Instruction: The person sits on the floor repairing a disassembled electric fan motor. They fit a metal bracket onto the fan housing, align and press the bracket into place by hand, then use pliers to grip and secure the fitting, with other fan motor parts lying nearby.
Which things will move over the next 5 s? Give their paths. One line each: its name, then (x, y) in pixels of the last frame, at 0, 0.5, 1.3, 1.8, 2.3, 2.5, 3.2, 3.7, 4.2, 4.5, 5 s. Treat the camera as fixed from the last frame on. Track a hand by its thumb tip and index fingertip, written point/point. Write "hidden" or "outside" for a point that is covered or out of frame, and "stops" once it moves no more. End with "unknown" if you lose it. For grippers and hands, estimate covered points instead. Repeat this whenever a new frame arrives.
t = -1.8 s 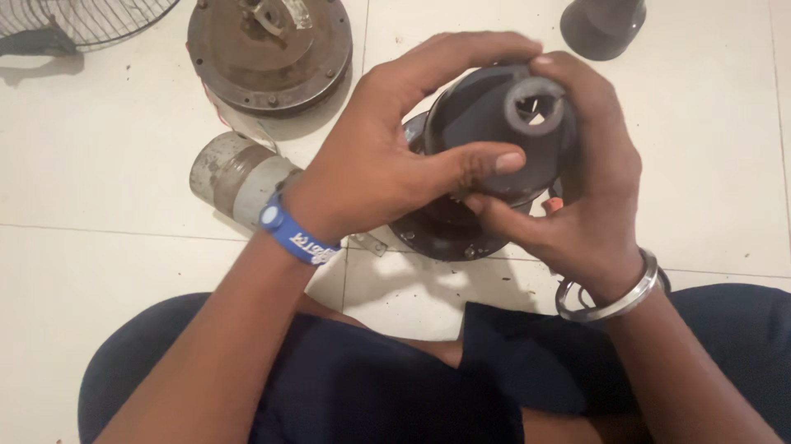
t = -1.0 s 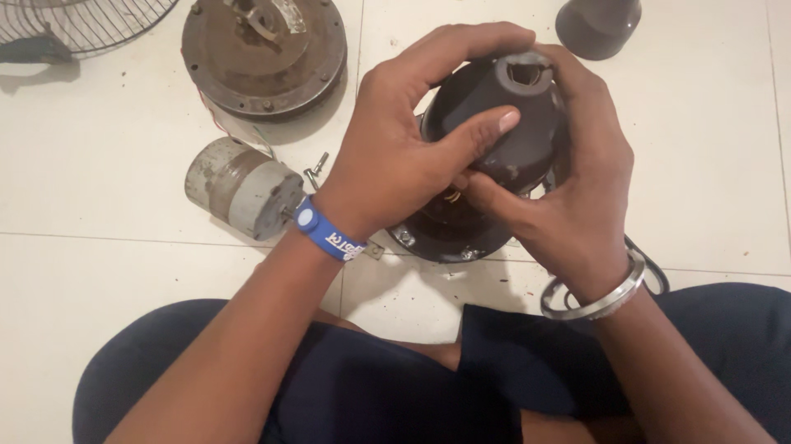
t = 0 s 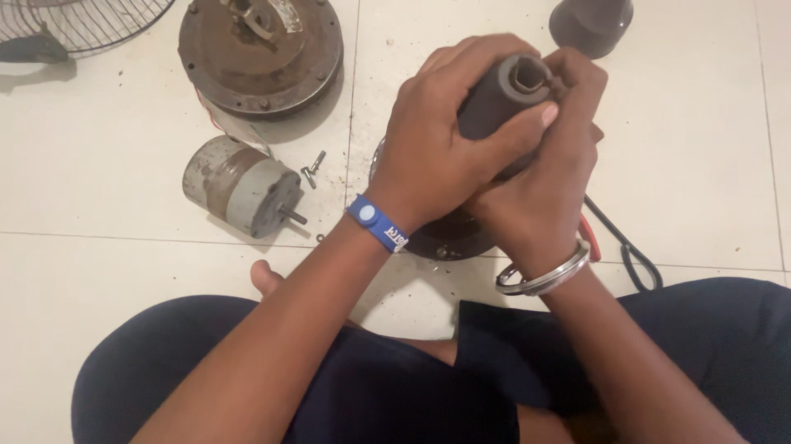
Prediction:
dark cone-shaped fan canopy: (501, 109) (471, 180) (458, 183) (447, 184) (458, 183) (460, 183) (457, 177) (459, 177) (465, 175) (468, 174) (444, 168)
black fan motor with downrod: (445, 228) (445, 228) (445, 228) (445, 228) (445, 228) (445, 228) (445, 228) (445, 228) (443, 200) (445, 197) (438, 187)
left hand: (530, 125)/(511, 83) (508, 181)/(492, 149) (463, 153)/(495, 128) (443, 146)/(477, 129) (468, 158)/(467, 134) (466, 156)/(466, 129) (453, 142)/(466, 131) (472, 141)/(474, 123) (482, 147)/(474, 123) (487, 149)/(477, 126) outside
right hand: (442, 146)/(534, 77) (413, 211)/(483, 140) (415, 207)/(472, 130) (411, 210)/(459, 136) (428, 209)/(451, 133) (434, 202)/(449, 139) (430, 194)/(443, 141) (428, 194)/(449, 142) (435, 192)/(452, 139) (439, 195)/(460, 142) (433, 198)/(455, 126)

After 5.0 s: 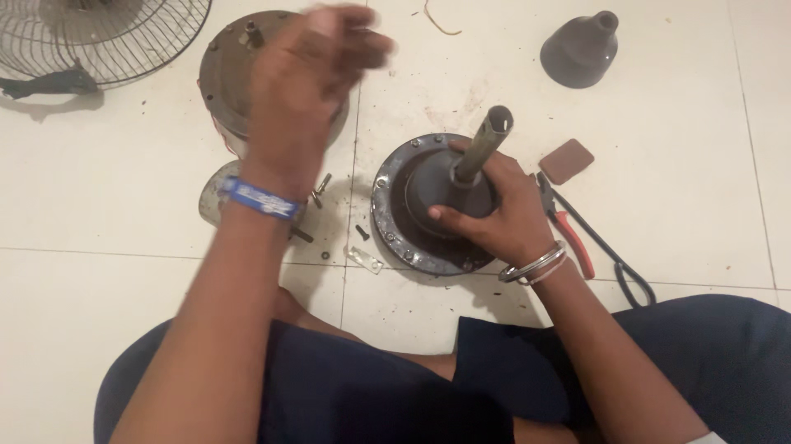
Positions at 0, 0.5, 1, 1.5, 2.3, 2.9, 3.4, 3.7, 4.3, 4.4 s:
dark cone-shaped fan canopy: (445, 187) (444, 188) (442, 189) (441, 190) (463, 209) stops
dark cone-shaped fan canopy: (578, 51) (578, 51) (578, 51) (578, 51) (578, 51) (589, 63) (580, 81) (574, 111) (565, 175) (646, 90)
black fan motor with downrod: (440, 206) (438, 206) (435, 206) (435, 207) (450, 216) (458, 218) (456, 214) stops
left hand: (329, 28)/(368, 31) (247, 3)/(300, 18) (359, 78)/(364, 80) (403, 144)/(406, 123) (477, 194)/(472, 163) (489, 200)/(482, 171) (487, 198)/(482, 168) (486, 193)/(485, 143) (474, 195)/(498, 136) (478, 190)/(480, 162)
right hand: (435, 218)/(455, 148) (427, 218)/(448, 148) (425, 219)/(447, 146) (424, 221)/(445, 146) (546, 124)/(553, 86) (565, 83)/(607, 9) (591, 70)/(616, 73) (640, 108)/(552, 114) (623, 177)/(571, 144) (698, 166)/(640, 103)

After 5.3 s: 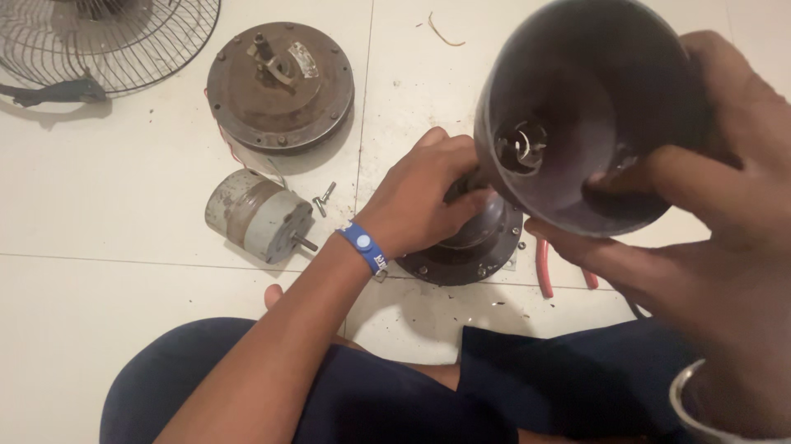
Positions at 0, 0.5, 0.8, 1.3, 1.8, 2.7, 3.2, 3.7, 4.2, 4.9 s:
dark cone-shaped fan canopy: (470, 220) (470, 223) (469, 223) (468, 222) (459, 231) (445, 235) (429, 229) stops
dark cone-shaped fan canopy: (591, 118) (581, 119) (575, 98) (550, 92) (508, 139) (485, 165) (491, 173) (470, 173) stops
black fan motor with downrod: (456, 224) (455, 226) (454, 226) (453, 222) (452, 236) (445, 241) (436, 236) stops
left hand: (487, 199)/(491, 178) (478, 202)/(486, 183) (483, 192)/(466, 183) (486, 190)/(480, 177) (469, 201)/(470, 182) (468, 229)/(471, 177) (385, 175)/(394, 129) (318, 164)/(321, 155) (321, 176)/(323, 174) (337, 189)/(339, 182)
right hand: (534, 221)/(600, 172) (513, 220)/(561, 150) (509, 202)/(558, 150) (504, 191)/(542, 142) (472, 211)/(510, 178) (470, 235)/(517, 102) (472, 262)/(555, 94) (550, 236)/(576, 164) (543, 227)/(545, 185) (524, 238)/(527, 188)

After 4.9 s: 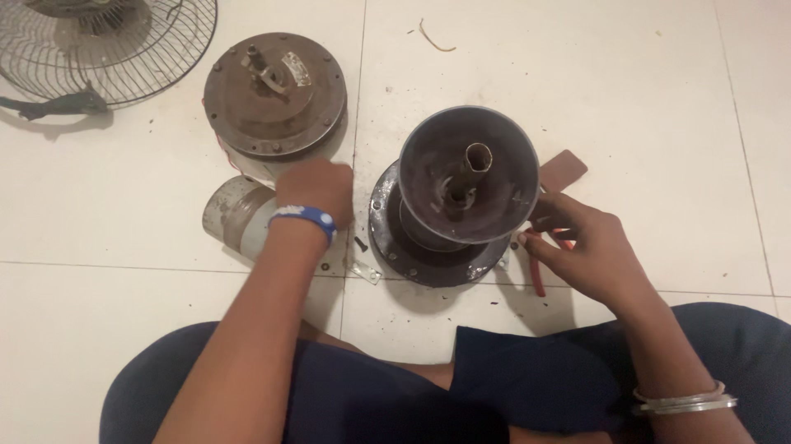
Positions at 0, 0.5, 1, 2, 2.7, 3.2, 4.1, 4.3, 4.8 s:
small metal bracket with holes: (365, 270) hidden hidden (362, 228) (429, 272) (437, 268) (437, 264) (438, 264) (452, 262)
small metal bracket with holes: (503, 263) (503, 263) hidden hidden (439, 268) (445, 266) (442, 264) (443, 265) (457, 262)
left hand: (337, 193)/(340, 187) (356, 246)/(358, 242) (350, 260)/(351, 243) (364, 227)/(362, 222) (422, 266)/(432, 246) (436, 271)/(449, 241) (441, 264)/(444, 223) (442, 262)/(446, 223) (426, 263)/(433, 239)
right hand: (524, 239)/(527, 190) (521, 237)/(525, 204) (504, 256)/(506, 239) (516, 268)/(521, 272) (448, 272)/(444, 249) (451, 271)/(454, 240) (431, 299)/(445, 238) (434, 293)/(442, 243) (475, 258)/(445, 258)

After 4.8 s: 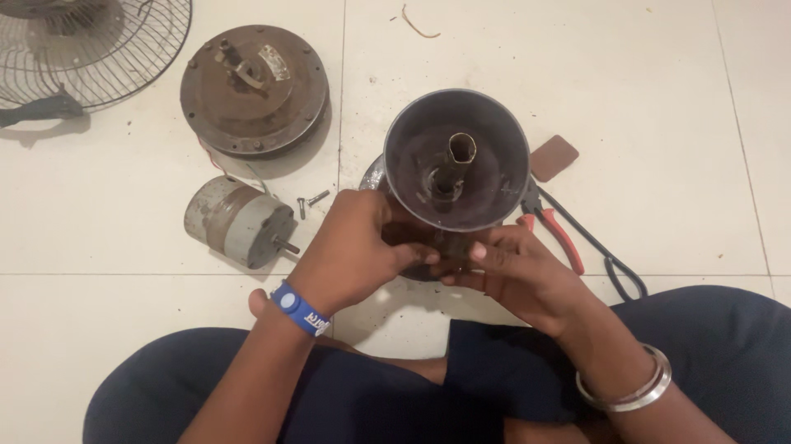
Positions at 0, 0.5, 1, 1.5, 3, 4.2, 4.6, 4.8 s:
small metal bracket with holes: (450, 253) (452, 256) (448, 251) (453, 248) (432, 298) (468, 269) (448, 233) (432, 176)
small metal bracket with holes: (455, 253) (457, 256) (454, 250) (458, 249) (441, 295) (480, 271) (524, 235) (550, 192)
left hand: (424, 256)/(431, 231) (444, 265)/(464, 240) (451, 262)/(472, 229) (445, 263)/(443, 240) (415, 307)/(427, 287) (457, 302)/(469, 257) (444, 268)/(455, 220) (438, 216)/(437, 162)
right hand: (473, 248)/(443, 249) (471, 250)/(434, 243) (480, 236)/(440, 249) (467, 241)/(453, 244) (462, 290)/(453, 275) (494, 284)/(497, 242) (537, 246)/(544, 209) (555, 198)/(564, 164)

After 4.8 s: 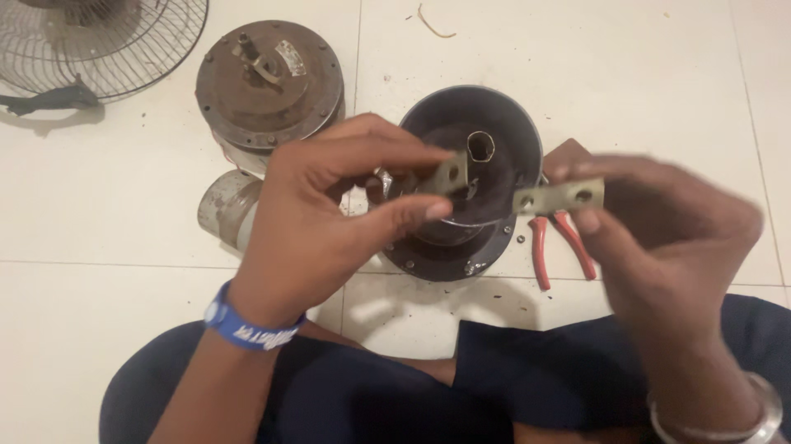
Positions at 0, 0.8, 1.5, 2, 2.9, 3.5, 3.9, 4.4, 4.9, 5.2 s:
small metal bracket with holes: (442, 176) (478, 137) (489, 133) (503, 129) (483, 133) (346, 229) (355, 235) (355, 235) (355, 235) hidden
small metal bracket with holes: (559, 196) (498, 127) (515, 117) (522, 112) (519, 126) (507, 135) (494, 139) (520, 123) (333, 45) (341, 48)
left hand: (445, 217)/(446, 163) (483, 172)/(473, 128) (508, 168)/(493, 114) (525, 160)/(509, 114) (492, 154)/(475, 116) (340, 215)/(343, 202) (348, 173)/(346, 155) (503, 148)/(501, 102) (338, 65)/(320, 57) (354, 61)/(337, 56)
right hand: (563, 202)/(573, 169) (507, 149)/(502, 119) (523, 133)/(515, 100) (536, 123)/(526, 91) (518, 143)/(518, 100) (507, 151)/(505, 115) (500, 157)/(495, 119) (511, 139)/(520, 87) (395, 225)/(397, 205) (363, 235)/(344, 216)

